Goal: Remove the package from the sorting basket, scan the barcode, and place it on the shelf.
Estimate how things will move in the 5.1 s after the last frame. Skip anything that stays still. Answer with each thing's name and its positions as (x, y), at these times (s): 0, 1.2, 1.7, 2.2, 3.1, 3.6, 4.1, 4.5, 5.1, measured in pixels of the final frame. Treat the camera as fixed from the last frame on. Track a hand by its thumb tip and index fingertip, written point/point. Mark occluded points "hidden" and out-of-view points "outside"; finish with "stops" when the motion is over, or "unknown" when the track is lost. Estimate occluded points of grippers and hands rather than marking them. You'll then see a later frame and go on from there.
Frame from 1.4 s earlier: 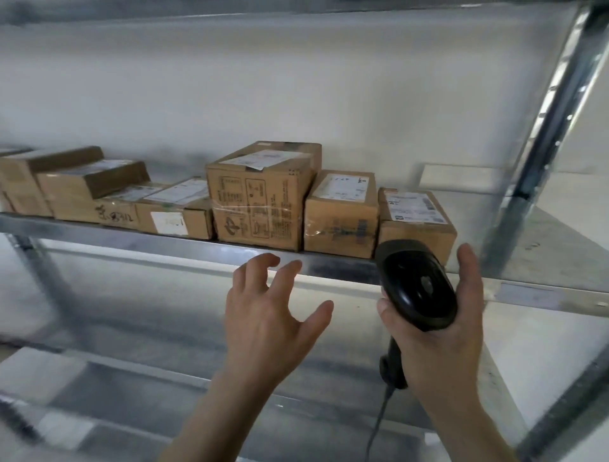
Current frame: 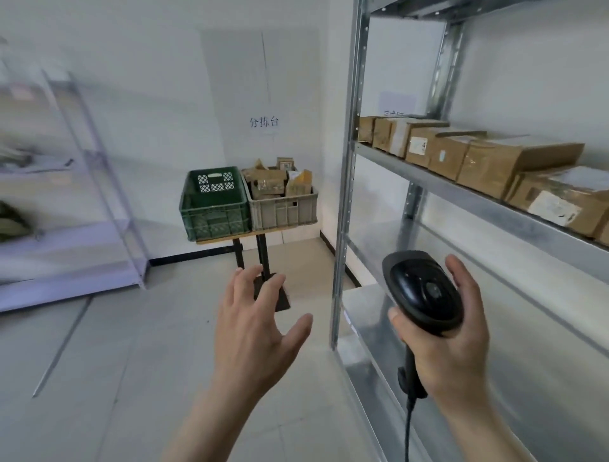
black barcode scanner: (422, 303) (264, 179) (270, 166) (281, 158) (288, 155) (289, 153) (285, 153) stops
long flat cardboard box: (269, 174) (269, 174) (269, 174) (269, 174) (272, 170) (273, 170) (278, 162) (284, 158) (282, 155)
left hand: (306, 316)/(280, 281) (216, 193)/(210, 183) (232, 178)/(222, 162) (249, 178)/(245, 167) (258, 176)/(266, 168) (264, 171)/(267, 166) (266, 164)/(269, 160) (272, 160)/(275, 154) (269, 159)/(272, 153)
right hand: (389, 314)/(441, 257) (252, 185)/(271, 161) (259, 171)/(277, 154) (272, 164)/(286, 149) (281, 161)/(293, 148) (281, 159)/(294, 146) (279, 160)/(286, 146) stops

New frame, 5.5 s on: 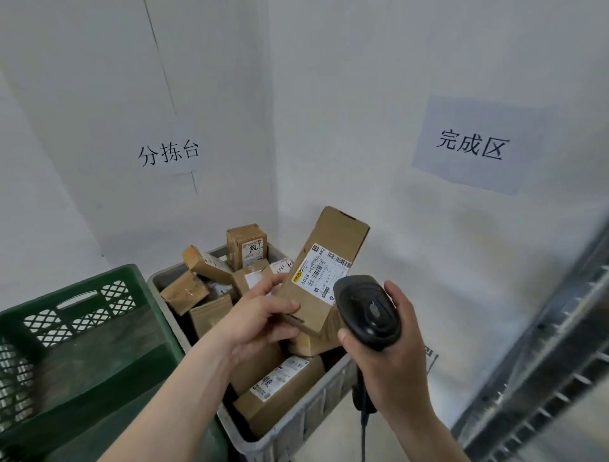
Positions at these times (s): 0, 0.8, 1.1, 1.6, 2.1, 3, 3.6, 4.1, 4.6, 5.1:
black barcode scanner: (367, 320) outside hidden hidden hidden hidden hidden hidden hidden hidden
long flat cardboard box: (322, 269) outside hidden hidden hidden hidden hidden hidden hidden hidden
left hand: (298, 311)/(298, 280) outside outside unknown
right hand: (338, 340)/(376, 284) outside unknown

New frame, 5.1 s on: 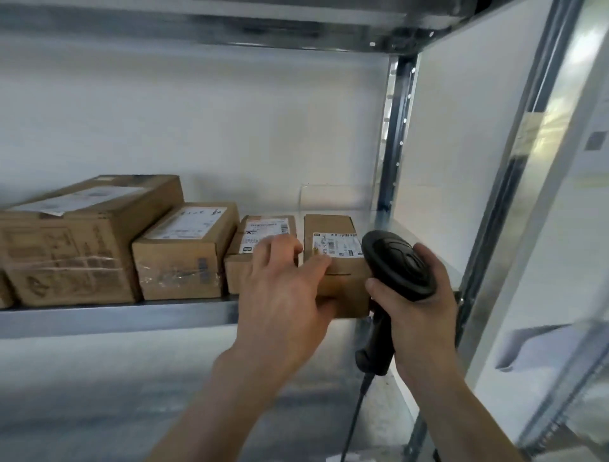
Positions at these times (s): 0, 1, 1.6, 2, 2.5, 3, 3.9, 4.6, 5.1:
black barcode scanner: (396, 274) (380, 257) (386, 280) (230, 364) outside hidden hidden hidden hidden
long flat cardboard box: (336, 259) (325, 247) (322, 249) (322, 249) hidden hidden hidden hidden hidden
left hand: (331, 312)/(321, 269) (321, 286)/(310, 249) (308, 299)/(289, 259) (134, 378)/(112, 325) outside unknown
right hand: (365, 282)/(409, 241) (352, 263)/(386, 230) (352, 287)/(401, 247) (184, 389)/(239, 305) outside unknown

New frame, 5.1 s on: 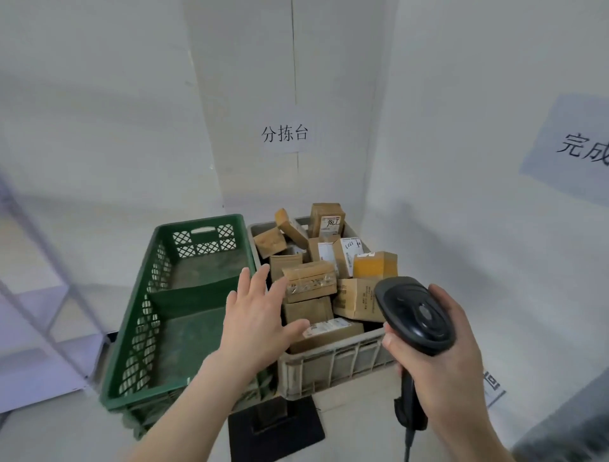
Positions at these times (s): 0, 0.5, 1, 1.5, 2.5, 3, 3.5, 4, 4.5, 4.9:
black barcode scanner: (415, 325) (375, 265) (374, 258) (367, 248) (353, 256) (341, 258) (336, 258) (348, 282) (370, 306) (381, 320)
taped box with blue-and-white label: (309, 282) (309, 282) (317, 274) (315, 271) (309, 271) (315, 252) (313, 245) (317, 241) (328, 252) (333, 262)
left hand: (309, 316)/(288, 270) (318, 290)/(319, 257) (309, 295)/(314, 256) (306, 289)/(316, 251) (296, 277)/(301, 258) (297, 267)/(301, 243) (301, 247)/(301, 233) (302, 236)/(310, 220) (312, 246)/(321, 229) (316, 259)/(322, 236)
right hand: (376, 341)/(424, 291) (351, 276)/(384, 241) (353, 270)/(381, 238) (349, 264)/(371, 225) (332, 265)/(360, 239) (320, 263)/(351, 241) (311, 266)/(345, 239) (331, 304)/(351, 261) (348, 330)/(375, 281) (356, 346)/(385, 293)

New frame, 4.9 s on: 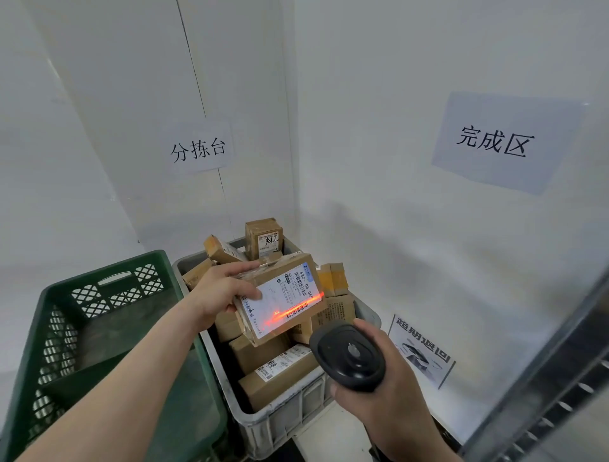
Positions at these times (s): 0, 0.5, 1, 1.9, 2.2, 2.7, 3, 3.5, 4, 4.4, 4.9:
black barcode scanner: (348, 360) (356, 365) (356, 335) (269, 350) (302, 369) outside outside outside outside outside outside
taped box with blue-and-white label: (281, 297) (281, 302) (269, 281) (242, 277) (259, 287) (389, 363) outside outside outside outside outside
left hand: (260, 300)/(263, 269) (260, 307)/(262, 273) (262, 315)/(240, 267) (230, 311)/(214, 263) (238, 318)/(236, 274) (352, 373)/(372, 346) outside/(501, 431) outside outside outside outside
right hand: (327, 401)/(346, 326) (335, 407)/(352, 329) (327, 358)/(340, 303) (233, 373)/(266, 315) (262, 383)/(310, 329) (395, 454)/(478, 423) outside outside outside outside outside

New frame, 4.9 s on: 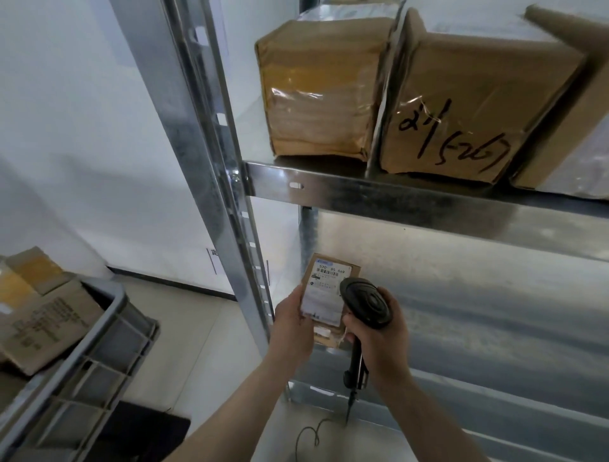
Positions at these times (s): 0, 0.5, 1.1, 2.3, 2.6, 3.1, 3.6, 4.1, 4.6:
black barcode scanner: (364, 311) (365, 303) (383, 323) (59, 365) (49, 352) (10, 348) (43, 324) (42, 320) outside
taped box with blue-and-white label: (328, 298) (325, 295) (328, 299) (266, 320) stops
small box with yellow tape: (29, 276) (29, 276) (29, 276) (29, 276) (29, 276) (29, 276) (49, 278) outside outside
left hand: (309, 315)/(320, 293) (302, 322)/(310, 289) (309, 341)/(315, 297) outside/(3, 315) (30, 369)/(27, 318) (29, 338)/(13, 312) (35, 289)/(47, 246) outside outside
right hand: (344, 321)/(362, 292) (346, 315)/(363, 286) (357, 336)/(380, 292) (40, 395)/(47, 324) (41, 374)/(32, 315) outside/(15, 303) outside/(59, 282) (8, 348)/(50, 284) outside

